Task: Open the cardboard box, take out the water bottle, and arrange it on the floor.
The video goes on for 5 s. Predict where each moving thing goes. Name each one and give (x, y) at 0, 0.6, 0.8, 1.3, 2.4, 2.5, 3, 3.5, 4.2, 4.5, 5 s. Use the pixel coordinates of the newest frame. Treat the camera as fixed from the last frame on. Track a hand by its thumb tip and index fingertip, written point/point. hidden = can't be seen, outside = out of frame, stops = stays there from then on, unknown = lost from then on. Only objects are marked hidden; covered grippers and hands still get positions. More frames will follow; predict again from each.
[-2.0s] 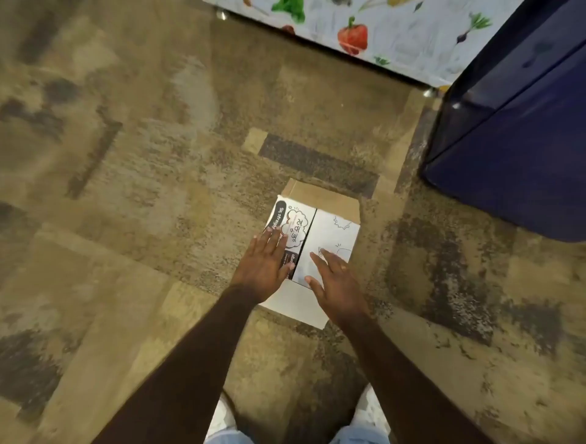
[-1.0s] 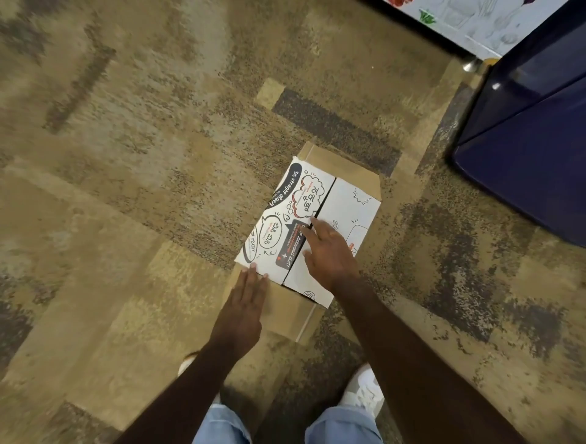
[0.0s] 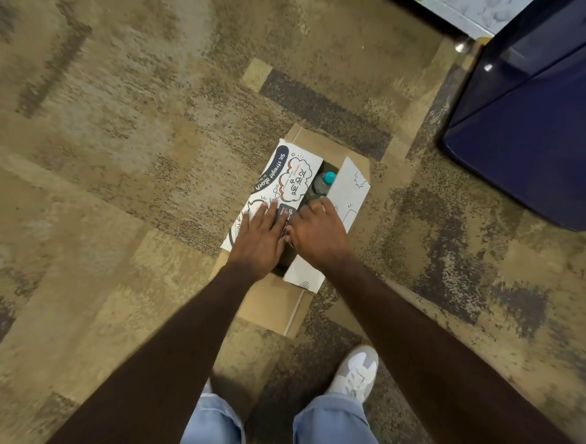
water bottle with teal cap: hidden (303, 242) (303, 242) (303, 242) (303, 242) (303, 242) (303, 242) (303, 242) (302, 242) (300, 243) (322, 259)
left hand: (286, 233)/(282, 207) (251, 227)/(255, 184) (196, 222)/(201, 175) (252, 230)/(233, 203) (255, 276)/(241, 243) (253, 276)/(238, 241) (246, 288)/(237, 254) (261, 263)/(263, 240) (257, 252)/(258, 243) (261, 254)/(259, 238) (260, 261)/(260, 243)
right hand: (292, 231)/(300, 223) (334, 256)/(345, 228) (333, 254)/(348, 224) (319, 253)/(347, 223) (306, 290)/(324, 246) (306, 290)/(324, 247) (281, 294)/(301, 257) (301, 267)/(319, 241) (298, 252)/(313, 235) (295, 246)/(309, 238) (335, 262)/(346, 255)

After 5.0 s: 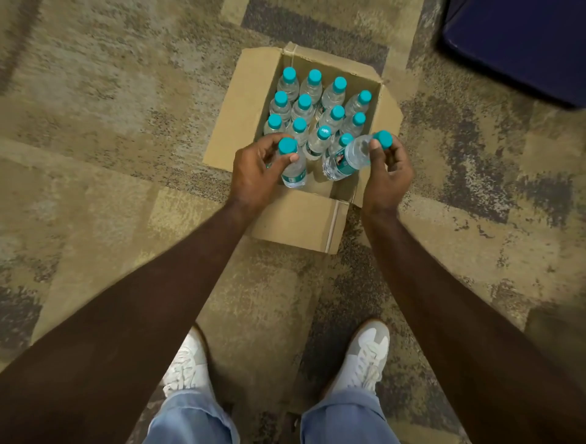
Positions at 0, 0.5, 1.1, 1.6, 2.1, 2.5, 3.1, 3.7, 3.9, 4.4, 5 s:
water bottle with teal cap: (292, 165) (296, 199) (291, 254) (293, 246) (288, 252) stops
water bottle with teal cap: (353, 157) (349, 205) (315, 258) stops
water bottle with teal cap: (290, 154) (290, 154) (290, 154) (290, 154) (290, 154) (290, 154) (290, 154) (292, 153) (293, 155) (296, 161) (308, 155)
water bottle with teal cap: (318, 142) (318, 142) (318, 142) (318, 142) (318, 142) (318, 142) (318, 142) (318, 142) (318, 141) (320, 152) (344, 153)
left hand: (294, 156)/(289, 141) (298, 186)/(294, 167) (298, 258)/(296, 237) (296, 253)/(297, 235) (291, 261)/(292, 240) (295, 253)/(297, 237) (301, 160)/(305, 153) (293, 154)/(282, 130) (292, 152)/(283, 131) (300, 156)/(289, 139) (315, 145)/(308, 122)
right hand: (372, 144)/(381, 139) (368, 191)/(374, 178) (315, 264)/(325, 244) (313, 261)/(319, 245) (311, 268)/(312, 250) (310, 262)/(317, 241) (322, 168)/(330, 151) (313, 146)/(329, 122) (316, 144)/(329, 123) (318, 149)/(329, 137) (350, 146)/(363, 136)

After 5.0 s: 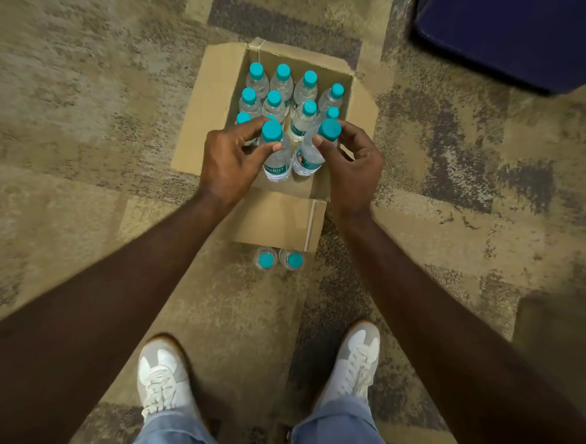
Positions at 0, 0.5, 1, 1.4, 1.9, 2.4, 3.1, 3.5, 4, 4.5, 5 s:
water bottle with teal cap: (276, 153) (268, 214) (270, 286) (265, 282) stops
water bottle with teal cap: (315, 149) (313, 224) (303, 293) (292, 285) stops
water bottle with teal cap: (316, 145) (316, 145) (316, 145) (316, 145) (316, 145) (316, 145) (316, 145) (316, 145) (318, 147) (308, 156) (298, 133)
water bottle with teal cap: (331, 115) (331, 115) (331, 115) (331, 115) (331, 115) (331, 115) (331, 115) (331, 115) (327, 119) (325, 130) (336, 114)
left hand: (280, 141)/(272, 117) (259, 215)/(253, 184) (272, 304)/(274, 271) (268, 295)/(268, 271) (273, 293)/(269, 276) (273, 302)/(263, 273) (287, 176)/(281, 156) (314, 144)/(309, 121) (326, 149)/(319, 122) (311, 150)/(308, 129) (302, 123)/(293, 102)
right hand: (318, 141)/(332, 130) (317, 231)/(334, 206) (302, 304)/(313, 283) (290, 297)/(299, 279) (287, 297)/(295, 281) (286, 296)/(298, 273) (307, 171)/(315, 155) (321, 114)/(324, 97) (330, 121)/(324, 100) (330, 126)/(329, 109) (341, 111)/(354, 96)

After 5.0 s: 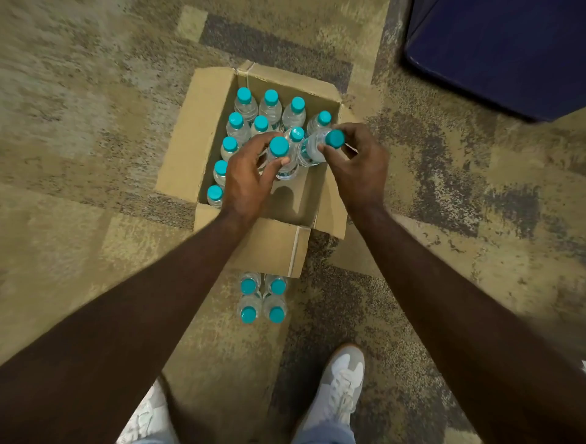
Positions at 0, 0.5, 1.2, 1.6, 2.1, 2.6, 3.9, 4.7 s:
water bottle with teal cap: (283, 159) (272, 199) (201, 255) (194, 266) (201, 266) (203, 270) hidden hidden
water bottle with teal cap: (320, 146) (327, 194) (247, 257) (225, 273) stops
left hand: (284, 155)/(276, 134) (269, 200)/(259, 177) (185, 272)/(171, 250) (190, 278)/(179, 263) (200, 275)/(192, 262) (200, 280)/(195, 267) (261, 162)/(247, 141) (266, 158)/(256, 137)
right hand: (323, 145)/(336, 130) (339, 195)/(355, 182) (253, 262)/(265, 246) (221, 278)/(232, 264) (215, 280)/(221, 267) (219, 283)/(222, 269) (276, 153)/(287, 143) (288, 142)/(299, 132)

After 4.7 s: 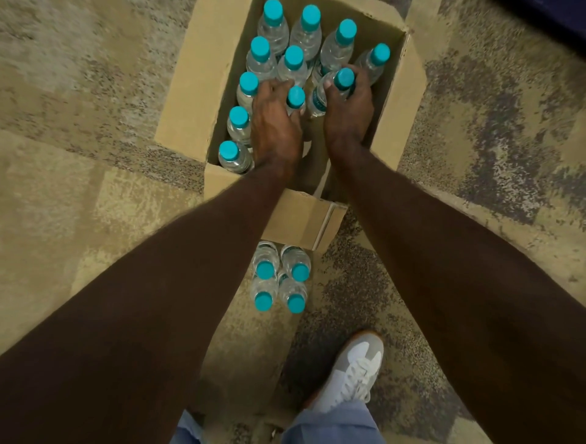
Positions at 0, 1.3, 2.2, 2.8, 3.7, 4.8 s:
water bottle with teal cap: (294, 105) (272, 145) (173, 308) (188, 289) (194, 288) (206, 282)
water bottle with teal cap: (331, 92) (341, 144) (230, 310) (227, 289) (231, 285) (234, 284)
left hand: (296, 108)/(286, 78) (270, 124)/(254, 105) (174, 317)/(158, 284) (194, 298)/(187, 279) (206, 297)/(194, 274) (238, 153)/(241, 124)
right hand: (329, 87)/(344, 74) (349, 147)/(382, 118) (217, 328)/(239, 289) (216, 309)/(219, 282) (223, 303)/(221, 277) (257, 129)/(258, 107)

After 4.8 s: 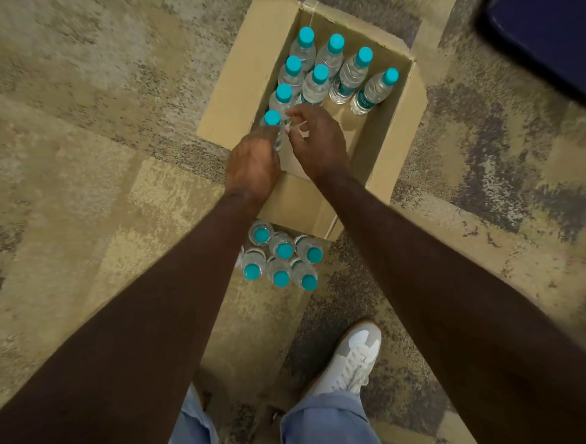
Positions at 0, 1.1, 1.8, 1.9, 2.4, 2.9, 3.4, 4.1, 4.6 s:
water bottle with teal cap: hidden hidden (288, 143) (290, 143) (301, 141) (266, 178) (252, 305) (272, 311) (275, 304)
water bottle with teal cap: (273, 126) (300, 141) (353, 130) (354, 130) (354, 148) (349, 206) (305, 304) (306, 312) (301, 307)
left hand: (272, 147)/(276, 124) (279, 144)/(276, 129) (294, 147)/(287, 125) (298, 141)/(290, 118) (301, 131)/(286, 113) (244, 156)/(233, 142) (247, 306)/(237, 279) (279, 318)/(271, 301) (282, 306)/(275, 295)
right hand: (290, 128)/(291, 111) (290, 145)/(300, 130) (357, 124)/(373, 122) (361, 126)/(375, 122) (362, 143)/(378, 132) (370, 192)/(384, 176) (313, 299)/(328, 277) (305, 319)/(320, 309) (300, 320)/(312, 309)

